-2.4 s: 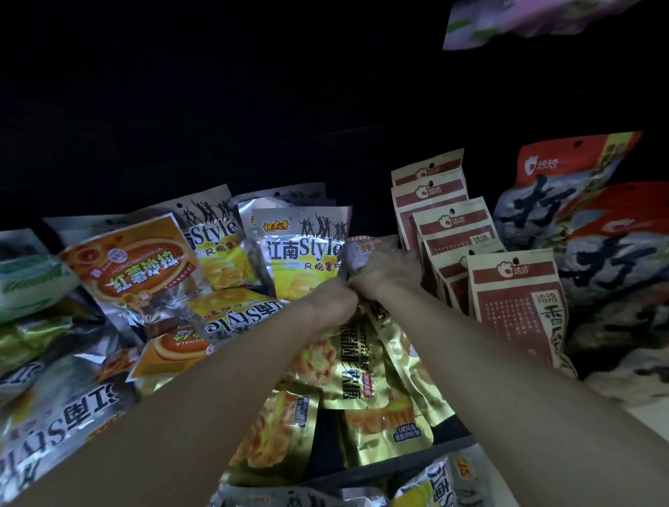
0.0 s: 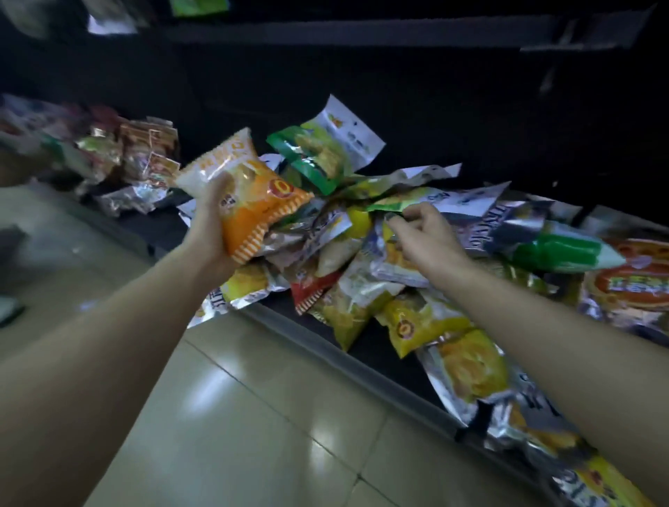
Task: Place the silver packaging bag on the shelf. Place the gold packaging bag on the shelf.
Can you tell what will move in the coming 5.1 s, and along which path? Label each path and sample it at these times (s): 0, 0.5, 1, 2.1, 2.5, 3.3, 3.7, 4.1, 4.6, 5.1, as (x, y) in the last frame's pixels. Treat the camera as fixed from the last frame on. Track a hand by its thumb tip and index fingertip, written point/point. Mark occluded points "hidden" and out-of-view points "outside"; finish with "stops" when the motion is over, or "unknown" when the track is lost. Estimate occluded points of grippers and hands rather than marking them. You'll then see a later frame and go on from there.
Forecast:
orange and white snack bag with striped edge: (246, 195) (198, 201) (163, 206) hidden hidden hidden hidden hidden hidden hidden
right hand: (386, 212)/(398, 215) (331, 205)/(344, 197) (377, 202)/(383, 196) outside outside outside outside outside outside outside

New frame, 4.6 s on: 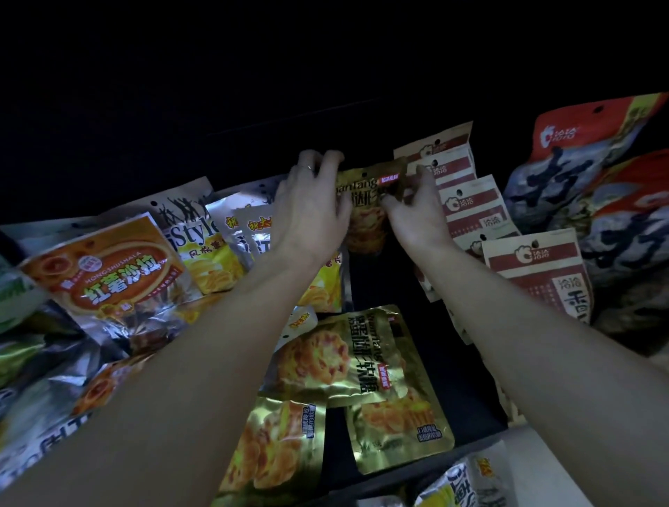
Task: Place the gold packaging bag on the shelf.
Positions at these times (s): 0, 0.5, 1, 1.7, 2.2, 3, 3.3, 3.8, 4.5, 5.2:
gold egg-tart candy bag: (367, 207) (360, 199) (382, 188) (356, 167) stops
gold egg-tart candy bag: (337, 359) (337, 359) (337, 359) (355, 364) (380, 330) (392, 236) (389, 244) (369, 237) (380, 209) (380, 209)
gold egg-tart candy bag: (397, 413) (397, 413) (397, 413) (397, 413) (397, 413) (397, 413) (397, 413) (397, 413) (392, 406) (413, 323)
left hand: (341, 189)/(336, 157) (321, 199)/(316, 172) (365, 224)/(365, 188) (377, 367)/(375, 301) (392, 321)/(371, 275) (373, 223)/(342, 201) (358, 249)/(344, 178) (325, 275)/(308, 220) (381, 378)/(361, 314) (375, 277)/(362, 244)
right hand: (384, 195)/(417, 163) (371, 227)/(369, 176) (385, 229)/(373, 211) (391, 349)/(390, 335) (403, 289)/(393, 289) (414, 224)/(415, 217) (409, 230)/(412, 220) (401, 233)/(418, 209) (389, 360)/(404, 338) (421, 278)/(411, 274)

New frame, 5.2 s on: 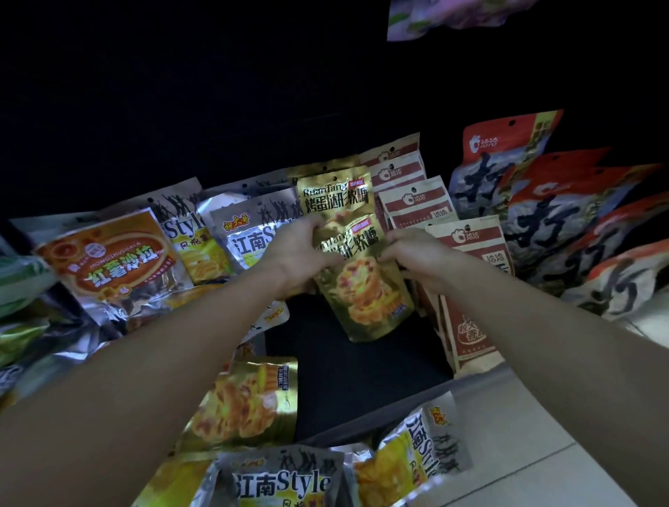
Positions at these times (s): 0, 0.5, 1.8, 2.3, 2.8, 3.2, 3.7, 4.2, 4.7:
gold egg-tart candy bag: (362, 277) (350, 240) (339, 276) stops
gold egg-tart candy bag: (238, 406) (238, 406) (238, 406) (238, 406) (238, 406) (238, 406) (238, 406) (219, 426) (214, 419)
silver and yellow Jiangnan Style bag: (406, 455) (406, 455) (405, 489) (398, 494) (398, 383) (281, 228) (295, 225) (275, 269) (261, 288)
left hand: (341, 257)/(329, 231) (331, 233)/(311, 192) (375, 458)/(368, 429) (365, 491)/(351, 458) (369, 369)/(351, 355) (256, 246)/(246, 248) (265, 326)/(249, 292) (246, 404)/(251, 355) (249, 408)/(257, 354)
right hand: (378, 258)/(372, 255) (382, 225)/(389, 221) unknown

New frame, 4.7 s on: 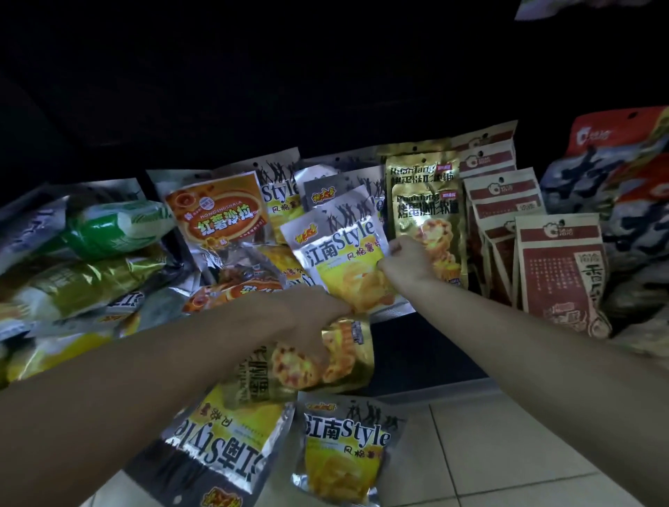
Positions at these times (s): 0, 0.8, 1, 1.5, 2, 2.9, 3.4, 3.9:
gold egg-tart candy bag: (300, 362) (392, 229) (418, 225) (457, 219) (463, 265) (444, 269) stops
silver and yellow Jiangnan Style bag: (345, 256) (375, 288) (375, 288) (375, 288) (364, 271) (364, 261) (349, 272) (349, 272)
orange sweet potato snack bag: (223, 220) (223, 220) (223, 220) (223, 220) (223, 220) (223, 220) (223, 220) (191, 215)
left hand: (324, 361)/(331, 316) (382, 204)/(374, 212) (389, 192)/(382, 205) (409, 267)/(400, 251) (386, 340)/(400, 267) (334, 300)/(316, 263) (243, 316)/(253, 276) (111, 180)/(110, 181)
right hand: (386, 265)/(385, 254) (418, 238)/(407, 244) (453, 254)/(444, 242) (499, 195)/(489, 173) (461, 217)/(447, 205) (355, 243)/(351, 235) (274, 329)/(270, 286) (241, 231)/(269, 186)

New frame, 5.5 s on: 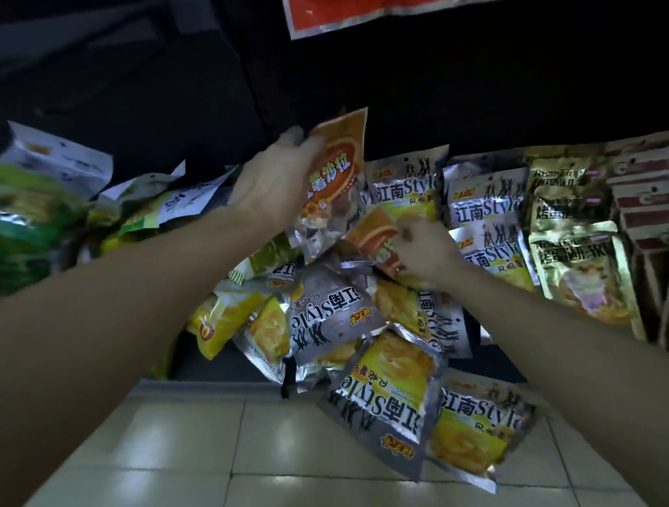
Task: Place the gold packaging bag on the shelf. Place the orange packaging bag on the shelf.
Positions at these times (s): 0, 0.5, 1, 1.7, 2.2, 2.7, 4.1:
orange sweet potato snack bag: (329, 183) (273, 194) (71, 272) outside outside outside outside
orange sweet potato snack bag: (378, 243) (346, 194) (71, 264) outside outside outside outside
left hand: (299, 167)/(319, 146) (286, 134)/(275, 167) (40, 228)/(51, 225) outside outside outside (75, 187)/(79, 163)
right hand: (395, 235)/(390, 242) (363, 135)/(359, 156) (101, 193)/(105, 211) outside outside outside/(40, 169) (161, 158)/(181, 160)

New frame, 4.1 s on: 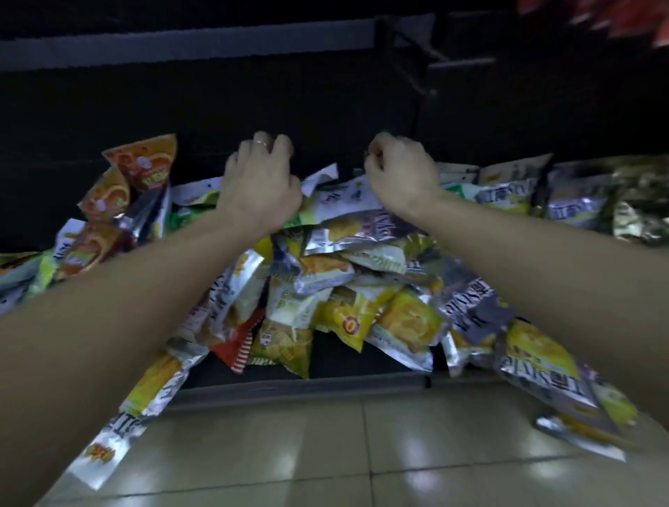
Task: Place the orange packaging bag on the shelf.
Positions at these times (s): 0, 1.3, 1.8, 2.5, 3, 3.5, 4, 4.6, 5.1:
silver and yellow Jiangnan Style bag: (615, 266) (615, 266) (605, 259) (616, 233) (591, 228) (600, 223) (608, 229) (601, 230) (615, 233)
silver and yellow Jiangnan Style bag: hidden (537, 271) (530, 276) (533, 283) (529, 271) (534, 249) (522, 216) (497, 227) (505, 202)
left hand: (285, 178)/(281, 157) (585, 322)/(555, 274) (575, 246)/(530, 239) (587, 196)/(590, 199) (584, 319)/(543, 275) (558, 232)/(544, 234) (528, 183)/(517, 178) (502, 218)/(471, 212) (516, 189)/(514, 195)
right hand: (373, 152)/(376, 156) (589, 285)/(594, 284) (605, 293)/(603, 268) (584, 277)/(608, 261) (586, 269)/(604, 253) (581, 265)/(603, 248) (566, 251)/(605, 223) (567, 263)/(604, 219) (563, 245)/(586, 218)

